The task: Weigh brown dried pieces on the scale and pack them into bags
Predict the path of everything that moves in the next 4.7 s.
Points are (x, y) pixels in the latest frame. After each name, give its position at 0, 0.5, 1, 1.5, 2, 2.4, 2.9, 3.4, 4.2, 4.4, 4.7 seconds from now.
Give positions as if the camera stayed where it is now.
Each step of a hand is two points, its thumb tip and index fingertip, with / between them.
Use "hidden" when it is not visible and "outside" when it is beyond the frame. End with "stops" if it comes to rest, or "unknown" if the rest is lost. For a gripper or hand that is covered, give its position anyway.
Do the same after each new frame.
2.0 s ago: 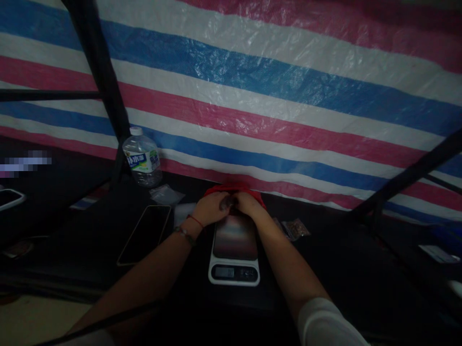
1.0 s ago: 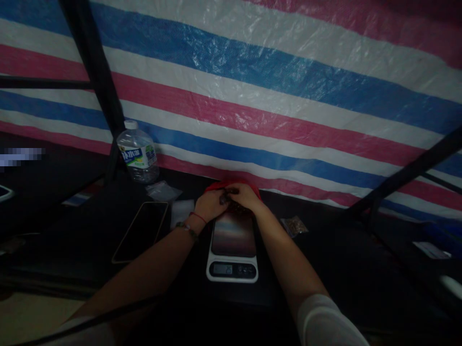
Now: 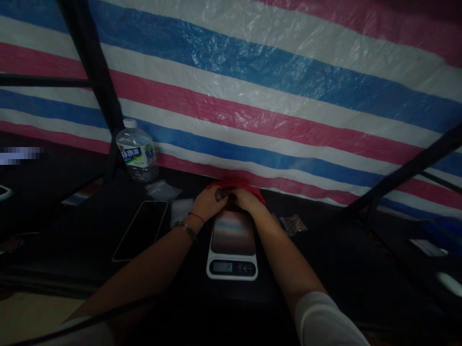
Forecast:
right hand: (235, 198)/(228, 196) (226, 192)/(220, 187) (228, 191)/(222, 191) (235, 200)/(229, 196) (230, 190)/(226, 185) (229, 191)/(223, 187) (228, 192)/(221, 188) (231, 190)/(225, 185) (231, 189)/(227, 186) (230, 190)/(226, 187) (232, 187)/(226, 183)

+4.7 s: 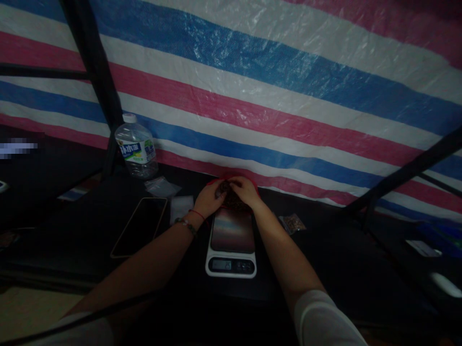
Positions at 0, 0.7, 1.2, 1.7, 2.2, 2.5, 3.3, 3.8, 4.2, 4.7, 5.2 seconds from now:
small clear plastic cup: (222, 188) (232, 189) (231, 220) (231, 221) (231, 221) (231, 221) (241, 200) (232, 192) (232, 191) (230, 218) (229, 222)
small clear zip bag: hidden (216, 189) (218, 190) (222, 192) (224, 196) (224, 195) (221, 193) (222, 194) (220, 192) (205, 184) (211, 185)
left hand: (225, 194)/(225, 180) (221, 195)/(217, 176) (224, 195)/(222, 184) (225, 198)/(227, 186) (228, 204)/(232, 186) (231, 202)/(231, 188) (231, 200)/(228, 188) (232, 202)/(229, 189) (230, 199)/(226, 188) (214, 182)/(207, 178) (221, 186)/(215, 182)
right hand: (232, 186)/(227, 181) (233, 193)/(228, 180) (235, 214)/(229, 204) (224, 194)/(220, 198) (227, 197)/(222, 199) (233, 190)/(228, 193) (239, 209)/(230, 201) (232, 196)/(228, 188) (236, 195)/(227, 180) (232, 223)/(225, 211) (241, 209)/(236, 200)

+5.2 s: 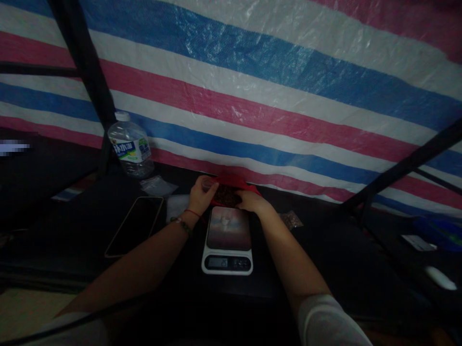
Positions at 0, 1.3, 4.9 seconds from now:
small clear plastic cup: (224, 220) (224, 220) (220, 197)
left hand: (217, 184)/(211, 180) (217, 186)/(213, 182) (216, 205)/(225, 192)
right hand: (238, 207)/(233, 198) (252, 216)/(247, 217) (234, 202)/(230, 200)

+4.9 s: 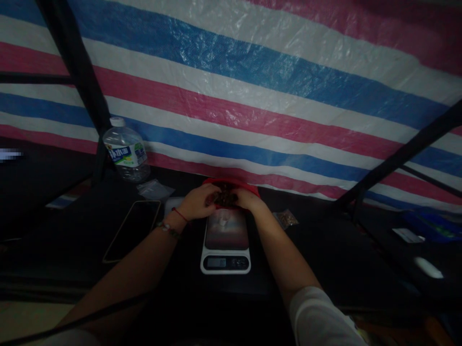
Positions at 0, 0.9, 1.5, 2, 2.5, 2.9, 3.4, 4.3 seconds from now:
left hand: (213, 206)/(222, 194) (222, 199)/(221, 191) (222, 200)/(219, 194) (224, 199)/(222, 194) (224, 199)/(222, 192) (222, 195)/(217, 186) (222, 197)/(218, 188) (222, 198)/(219, 192)
right hand: (231, 203)/(227, 201) (225, 206)/(220, 197) (230, 199)/(224, 198) (224, 193)/(218, 192) (226, 187)/(216, 181) (232, 198)/(227, 191) (233, 203)/(229, 199) (222, 192)/(216, 189)

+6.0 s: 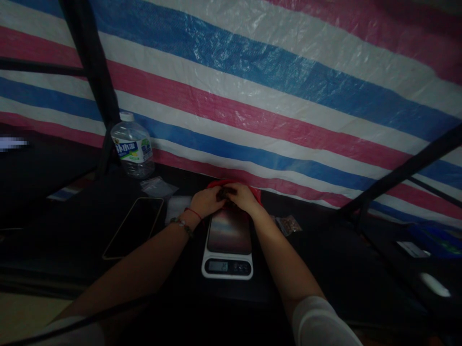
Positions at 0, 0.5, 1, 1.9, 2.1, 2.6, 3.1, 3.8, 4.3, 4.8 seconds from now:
small clear plastic cup: (222, 194) (222, 195) (221, 194) (226, 204) (229, 218) (231, 222) (231, 222) (231, 222) (230, 217) (231, 192)
left hand: (226, 200)/(222, 193) (226, 200)/(225, 193) (224, 199)/(223, 189) (226, 210)/(229, 201) (227, 226)/(234, 214) (223, 199)/(220, 174) (225, 205)/(229, 180) (223, 196)/(219, 185) (220, 193)/(214, 186) (227, 201)/(224, 192)
right hand: (227, 194)/(220, 189) (228, 194)/(222, 192) (234, 191)/(228, 188) (237, 194)/(228, 193) (236, 197)/(228, 196) (221, 194)/(220, 196) (222, 204)/(217, 201) (233, 190)/(226, 192) (233, 227)/(224, 219) (233, 198)/(227, 181)

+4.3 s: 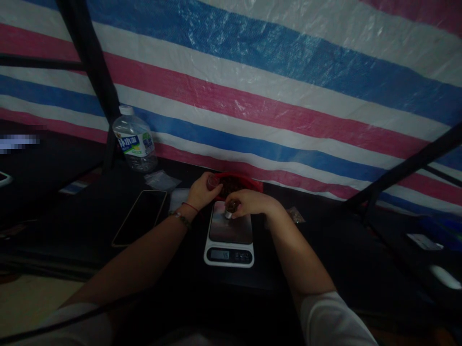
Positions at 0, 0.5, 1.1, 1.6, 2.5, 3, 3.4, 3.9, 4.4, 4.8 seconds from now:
small clear plastic cup: (230, 209) (231, 184) (230, 183) (226, 211) stops
small clear zip bag: (212, 182) (219, 188) (219, 188) (208, 186) (227, 191) (228, 192) (227, 190) (226, 191) stops
left hand: (221, 185)/(215, 178) (228, 193)/(225, 184) (229, 193)/(226, 182) (213, 177)/(214, 176) (228, 191)/(228, 183) (225, 184)/(224, 186) (223, 182)/(220, 183) (223, 182)/(222, 184) (223, 183)/(222, 184) (226, 188)/(226, 187)
right hand: (234, 217)/(225, 211) (233, 190)/(227, 173) (233, 188)/(225, 177) (232, 224)/(223, 211) (233, 185)/(231, 183) (232, 186)/(233, 188) (235, 183)/(234, 185) (232, 183)/(231, 184) (230, 184)/(228, 185) (227, 187)/(226, 188)

